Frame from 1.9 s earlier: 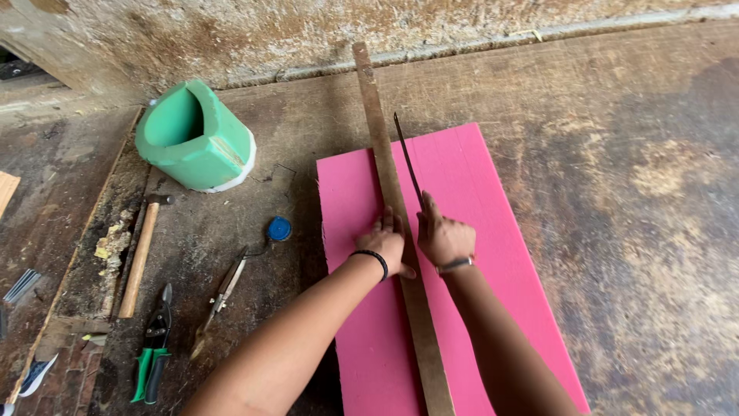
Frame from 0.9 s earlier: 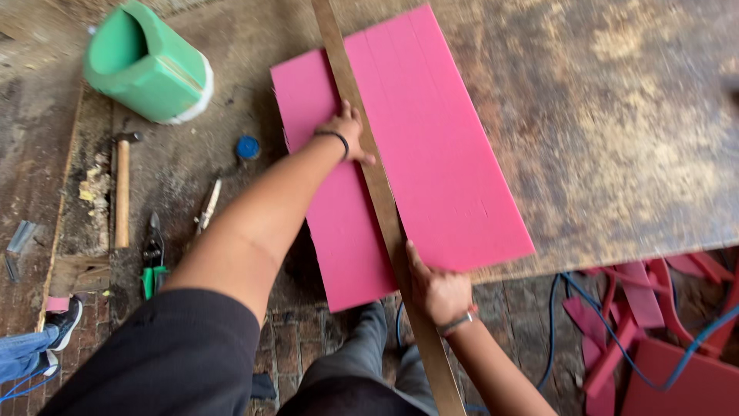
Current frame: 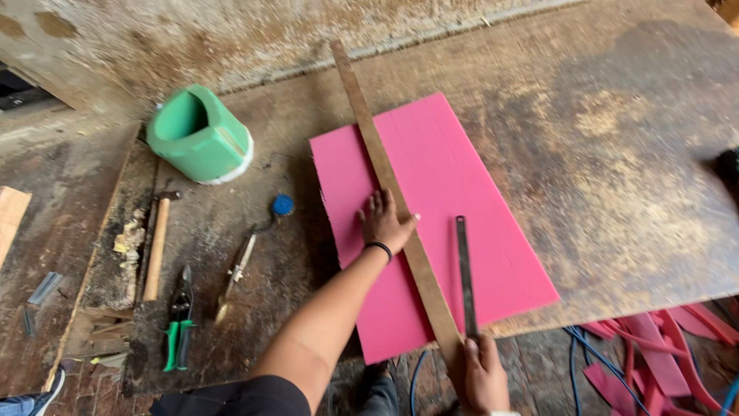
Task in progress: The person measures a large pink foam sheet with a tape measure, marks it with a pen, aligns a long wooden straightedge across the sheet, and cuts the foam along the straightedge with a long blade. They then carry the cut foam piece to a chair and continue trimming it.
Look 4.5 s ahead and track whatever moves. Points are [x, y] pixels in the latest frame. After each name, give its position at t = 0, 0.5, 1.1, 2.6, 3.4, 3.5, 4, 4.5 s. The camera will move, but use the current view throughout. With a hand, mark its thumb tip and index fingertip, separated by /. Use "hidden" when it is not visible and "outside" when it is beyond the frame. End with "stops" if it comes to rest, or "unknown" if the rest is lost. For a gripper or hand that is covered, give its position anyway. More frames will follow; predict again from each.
long wooden straightedge: [405, 231] [385, 237] [385, 244] [390, 272] [381, 245] [381, 239] [378, 227] [374, 213]
long dark metal blade: [466, 277] [442, 283] [443, 281] [418, 227] [438, 233] [440, 229] [391, 121] [378, 117]
left hand: [418, 214]/[384, 185] [392, 219]/[365, 185] [390, 216]/[364, 182] [387, 215]/[362, 179] [387, 205]/[361, 178] [384, 200]/[359, 174] [383, 202]/[362, 177] [384, 206]/[362, 180]
right hand: [468, 337]/[467, 337] [444, 352]/[448, 346] [440, 346]/[442, 341] [423, 294]/[447, 283] [443, 290]/[449, 288] [440, 289]/[445, 285] [380, 167]/[402, 163] [376, 164]/[397, 153]

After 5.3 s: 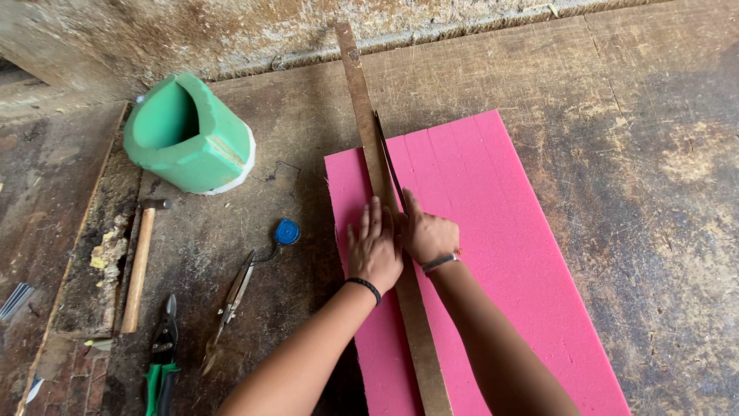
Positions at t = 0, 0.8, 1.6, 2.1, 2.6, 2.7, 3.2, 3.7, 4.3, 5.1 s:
long wooden straightedge: [402, 260] [397, 274] [409, 292] [405, 286] [386, 286] [385, 288] [382, 314] [384, 319] [387, 291] [383, 269]
long dark metal blade: [389, 159] [413, 281] outside [499, 344] [479, 344] [476, 343] [474, 349] [469, 345] [443, 274] [366, 164]
left hand: [399, 236]/[385, 204] [396, 264]/[381, 194] [398, 248]/[379, 199] [418, 274]/[375, 228] [401, 275]/[360, 232] [400, 275]/[361, 232] [397, 273]/[358, 229] [398, 271]/[358, 228] [391, 303]/[365, 232] [389, 325]/[370, 267]
right hand: [400, 216]/[409, 189] [428, 336]/[423, 296] outside outside outside outside outside outside [446, 358]/[457, 337] [377, 203]/[376, 176]

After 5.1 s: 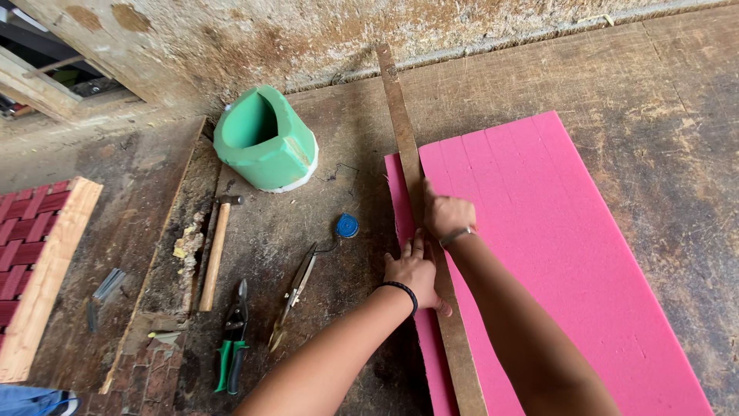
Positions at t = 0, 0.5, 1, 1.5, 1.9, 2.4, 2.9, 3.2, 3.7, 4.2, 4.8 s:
long wooden straightedge: [439, 266] [439, 296] [448, 319] [443, 272] [419, 271] [415, 284] [420, 320] [420, 316] [414, 282] [416, 284] [418, 269]
long dark metal blade: [420, 168] [466, 347] outside [515, 345] [492, 347] [482, 355] [481, 357] [479, 357] [475, 350] [473, 351] [411, 187]
left hand: [446, 319]/[425, 264] [438, 303]/[420, 226] [442, 293]/[421, 221] [464, 284]/[425, 239] [436, 287]/[404, 239] [439, 286]/[403, 235] [435, 288]/[401, 236] [432, 290]/[400, 240] [414, 271]/[402, 244] [418, 272]/[400, 235] [428, 285]/[406, 229]
right hand: [431, 204]/[430, 179] [481, 408]/[478, 366] outside outside outside outside outside outside outside outside [417, 251]/[432, 218]

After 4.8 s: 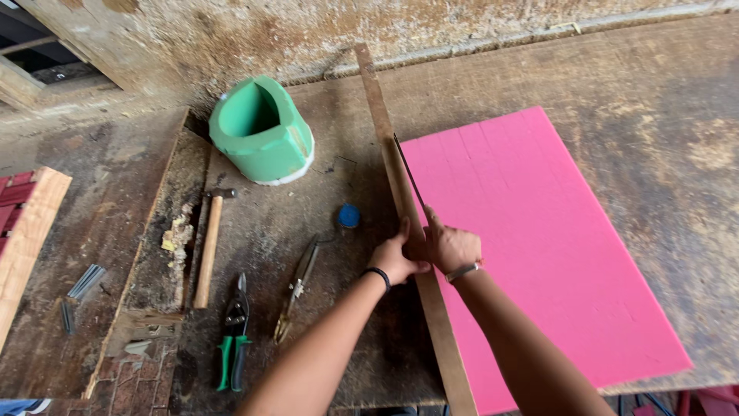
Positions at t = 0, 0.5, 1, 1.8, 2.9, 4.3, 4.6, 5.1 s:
pink foam sheet: [520, 260] [520, 260] [520, 260] [520, 260] [520, 260] [439, 316] [435, 318] [459, 340]
long wooden straightedge: [418, 254] [416, 245] [418, 267] [425, 300] [663, 284] hidden hidden hidden
long dark metal blade: [410, 176] [402, 154] [418, 225] outside [706, 377] [528, 284] [458, 288] [362, 391]
left hand: [429, 269]/[404, 217] [432, 273]/[406, 218] [418, 265]/[405, 216] [416, 255]/[397, 207] [580, 336]/[582, 304] [374, 405]/outside [348, 404]/outside outside/[348, 409]
right hand: [417, 237]/[429, 206] [410, 188]/[409, 168] [432, 267]/[427, 239] outside outside [579, 313]/[578, 310] [529, 345]/[519, 337] outside/[429, 399]

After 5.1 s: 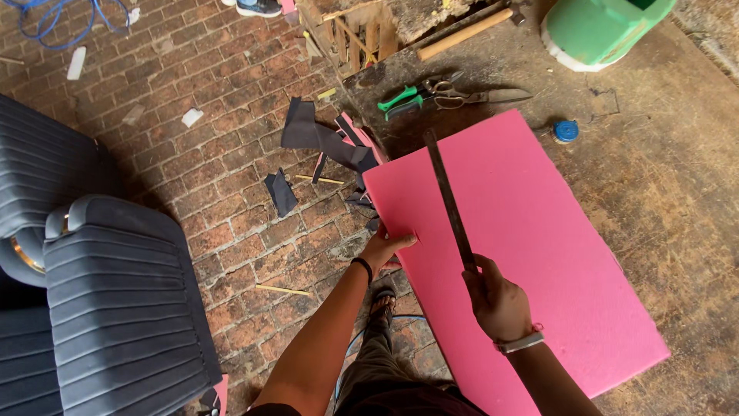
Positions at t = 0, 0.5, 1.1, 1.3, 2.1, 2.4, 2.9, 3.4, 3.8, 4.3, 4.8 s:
pink foam sheet: [520, 268] [521, 270] [519, 251] [521, 246] [512, 246] [512, 246] [512, 246] [512, 246] [512, 246] [523, 255] [523, 244]
long dark metal blade: [450, 202] [414, 192] [399, 167] [397, 169] [429, 245] [448, 290] [463, 318] outside outside [452, 233] [410, 177]
left hand: [415, 239]/[390, 216] [388, 166]/[378, 167] [390, 162]/[383, 167] [391, 162]/[381, 168] [462, 234]/[453, 179] [451, 226]/[449, 173] [498, 286]/[484, 212] [491, 276]/[478, 203] [490, 274]/[480, 210] [391, 188]/[376, 181] [396, 173]/[386, 175]
right hand: [466, 272]/[471, 257] [438, 243]/[441, 221] [419, 208]/[417, 188] [415, 204]/[411, 181] [441, 278]/[436, 250] [479, 347]/[468, 314] [491, 368]/[482, 338] outside outside [491, 288]/[499, 266] [444, 214]/[444, 200]

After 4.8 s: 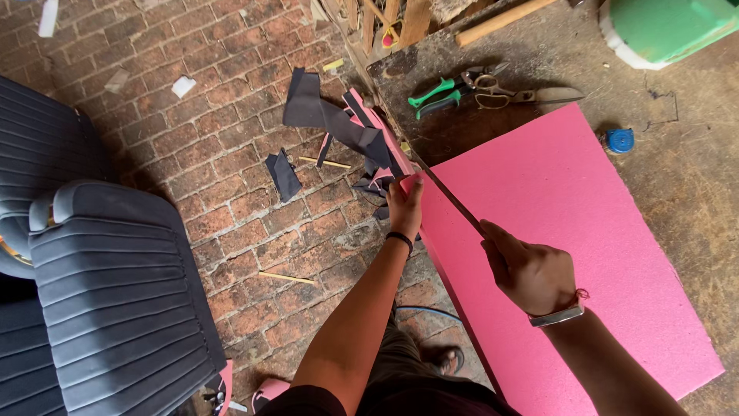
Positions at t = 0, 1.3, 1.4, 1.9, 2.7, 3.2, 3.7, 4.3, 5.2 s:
pink foam sheet: [566, 272] [564, 268] [564, 267] [562, 273] [556, 272] [555, 270] [552, 267] [560, 267] [556, 274]
long dark metal blade: [448, 194] [458, 228] [471, 242] [476, 263] [478, 287] [506, 337] [522, 375] [529, 388] outside
left hand: [421, 177]/[407, 174] [441, 185]/[407, 175] [441, 184]/[406, 174] [438, 181]/[402, 170] [462, 231]/[402, 206] [458, 225]/[399, 199] [458, 219]/[395, 192] [491, 278]/[429, 244] [483, 273]/[421, 236]
right hand: [486, 241]/[485, 223] [475, 251]/[464, 228] [495, 275]/[488, 256] [500, 300]/[489, 272] [493, 319]/[484, 285] [526, 382]/[520, 347] [541, 414]/[532, 385] outside/[539, 401] outside

